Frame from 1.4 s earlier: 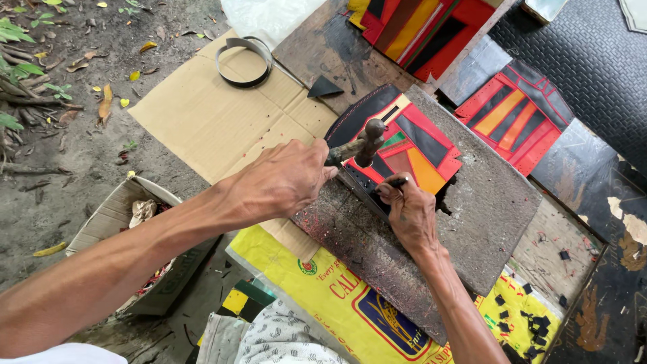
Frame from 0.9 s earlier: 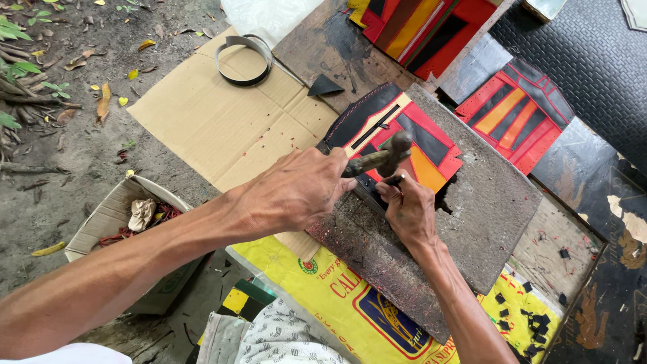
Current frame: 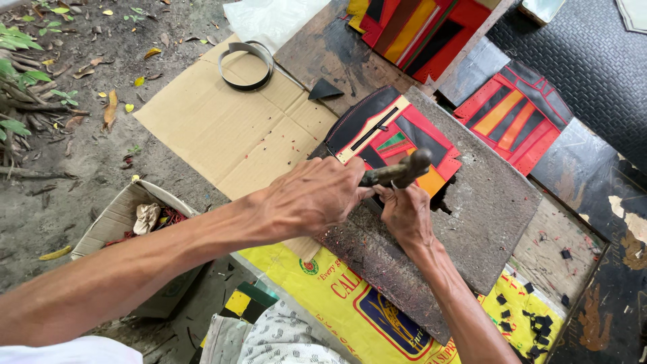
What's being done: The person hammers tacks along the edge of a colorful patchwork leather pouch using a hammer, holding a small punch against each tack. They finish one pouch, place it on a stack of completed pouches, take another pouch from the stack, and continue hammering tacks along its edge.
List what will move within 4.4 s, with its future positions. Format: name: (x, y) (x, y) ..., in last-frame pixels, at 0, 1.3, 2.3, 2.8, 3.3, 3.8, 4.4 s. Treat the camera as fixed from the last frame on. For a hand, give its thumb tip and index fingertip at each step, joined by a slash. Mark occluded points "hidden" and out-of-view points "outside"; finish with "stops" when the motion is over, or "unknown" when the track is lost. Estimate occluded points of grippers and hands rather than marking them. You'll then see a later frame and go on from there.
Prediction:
ball-peen hammer: (392, 173) (363, 174) (408, 163) (424, 164) (444, 161) (367, 173) (366, 170)
left hand: (379, 185)/(351, 178) (340, 188)/(328, 184) (384, 191)/(360, 176) (401, 188)/(375, 172) (426, 190)/(404, 168) (350, 188)/(332, 182) (344, 183)/(334, 177)
right hand: (380, 185)/(379, 182) (397, 180)/(396, 183) (392, 191)/(390, 189) (394, 190)/(393, 189) (395, 195)/(395, 193) (397, 174)/(396, 173) (407, 181)/(403, 184)

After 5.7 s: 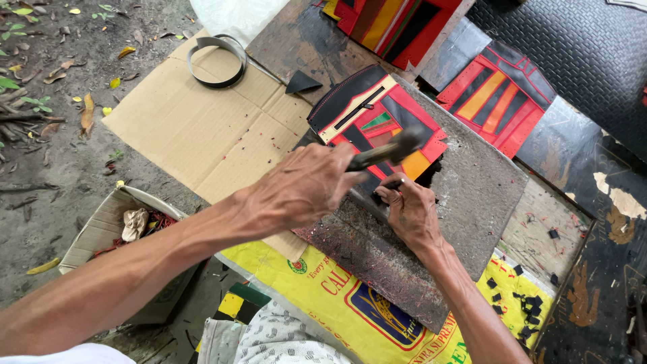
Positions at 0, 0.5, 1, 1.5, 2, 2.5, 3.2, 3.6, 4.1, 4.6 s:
ball-peen hammer: (380, 154) (416, 161) (399, 167) (363, 169) (352, 168) (329, 141) (329, 142) (332, 145) (334, 146) (378, 163)
left hand: (355, 180)/(335, 175) (382, 188)/(358, 177) (378, 191)/(348, 182) (343, 194)/(319, 187) (335, 180)/(315, 178) (315, 161)/(293, 161) (316, 162)/(296, 159) (319, 164)/(298, 159) (321, 162)/(300, 159) (363, 183)/(335, 175)
right hand: (383, 185)/(385, 187) (386, 189)/(381, 186) (384, 191)/(386, 185) (381, 190)/(386, 187) (389, 177)/(385, 176) (380, 176)/(380, 177) stops

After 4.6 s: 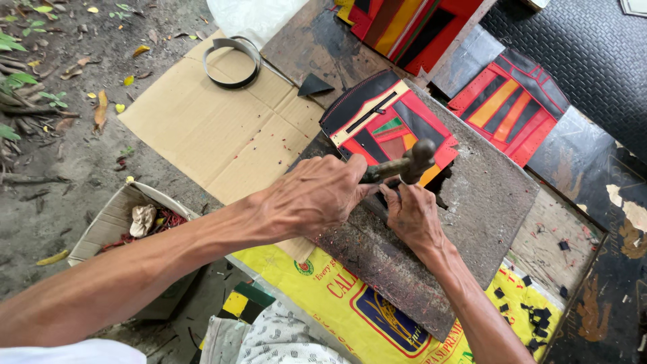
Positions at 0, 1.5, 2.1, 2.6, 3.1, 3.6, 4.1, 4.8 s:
ball-peen hammer: (392, 168) (359, 169) (355, 165) (366, 155) (406, 134) (396, 146) (395, 148) (327, 142)
small black metal punch: (392, 184) (408, 181) (395, 174) (389, 173) (389, 174) (389, 175) (389, 177) (425, 167)
left hand: (377, 187)/(349, 178) (341, 186)/(323, 179) (336, 183)/(320, 175) (344, 174)/(325, 168) (376, 169)/(353, 159) (374, 175)/(350, 161) (372, 173)/(348, 165) (329, 160)/(311, 168)
right hand: (385, 187)/(388, 181) (398, 175)/(404, 184) (390, 175)/(388, 174) (380, 177)/(384, 174) (381, 181)/(384, 173) (379, 182)/(382, 172) (380, 183)/(386, 178) (425, 156)/(413, 166)

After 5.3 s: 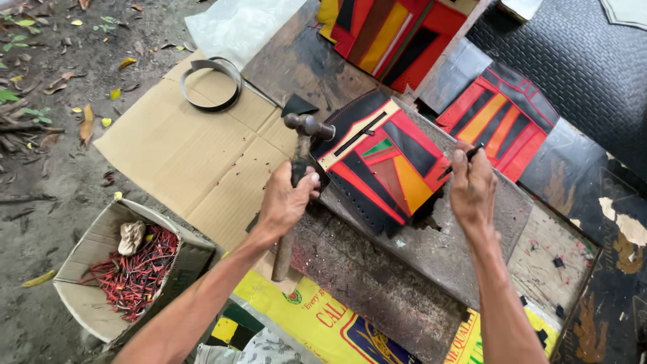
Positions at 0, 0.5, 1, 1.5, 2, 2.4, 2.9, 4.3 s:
ball-peen hammer: (301, 160) (339, 115) (330, 146) (325, 132) (316, 143) (322, 149) (299, 157) (340, 171)
small black metal punch: (463, 158) (473, 237) (470, 225) (407, 203) (360, 185) (345, 186) (346, 187) (345, 193)
patchwork leather pouch with zipper and green triangle: (382, 161) (387, 214) (398, 191) (400, 183) (399, 178) (403, 182) stops
left hand: (316, 173)/(311, 172) (339, 143)/(334, 135) (332, 176)/(325, 170) (340, 170)/(323, 157) (318, 187)/(310, 166) (318, 188)/(310, 173) (294, 181)/(274, 178) (326, 195)/(302, 187)
right hand: (460, 148)/(460, 147) (475, 227)/(460, 230) (481, 214)/(466, 214) (413, 202)/(403, 201) (361, 180)/(357, 183) (340, 186)/(341, 186) (337, 188)/(338, 188) (335, 196)/(340, 196)

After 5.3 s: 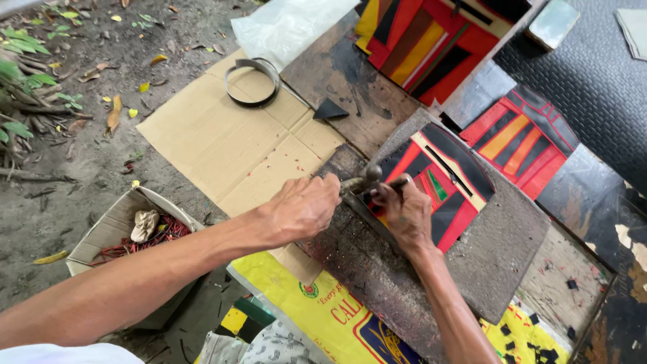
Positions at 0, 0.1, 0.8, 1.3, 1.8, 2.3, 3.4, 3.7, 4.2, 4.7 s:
ball-peen hammer: (356, 183) (354, 182) (351, 179) (360, 171) (360, 175) (394, 172) (372, 183) (356, 185) (351, 176) (350, 160)
small black metal punch: (392, 185) (390, 190) (389, 190) (392, 192) (389, 193) (385, 196) (392, 194) (393, 194) (401, 200) (399, 202)
left hand: (333, 201)/(323, 192) (334, 201)/(321, 193) (334, 199)/(318, 191) (342, 189)/(322, 185) (348, 193)/(324, 188) (377, 195)/(352, 186) (363, 204)/(338, 198) (345, 201)/(324, 195) (341, 194)/(319, 192) (342, 178)/(313, 177)
right hand: (383, 184)/(385, 190) (385, 188)/(383, 191) (386, 188)/(381, 190) (386, 194)/(382, 194) (378, 192)/(382, 193) (376, 197)/(379, 194) (378, 199)/(383, 193) (384, 190)/(391, 196) (395, 201)/(393, 203) (392, 201)/(392, 201)

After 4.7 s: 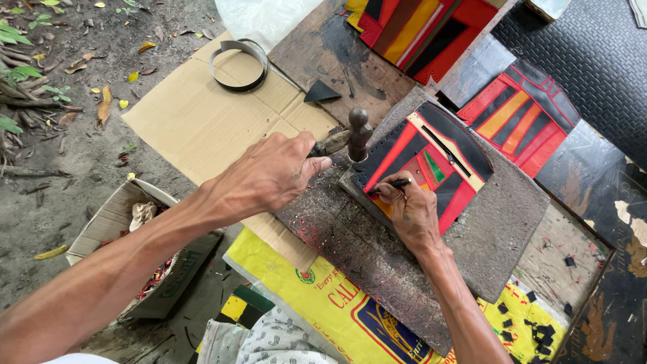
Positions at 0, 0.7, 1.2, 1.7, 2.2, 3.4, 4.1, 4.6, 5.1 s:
ball-peen hammer: (338, 142) (330, 143) (366, 141) (352, 134) (392, 162) (395, 137) (397, 147) (427, 128) (405, 149)
left hand: (329, 161)/(300, 161) (322, 157)/(309, 158) (362, 169)/(344, 153) (339, 159)/(323, 153) (376, 193)/(347, 180) (375, 169)/(352, 164) (371, 179)/(346, 173) (403, 162)/(380, 151) (396, 171)/(374, 156)

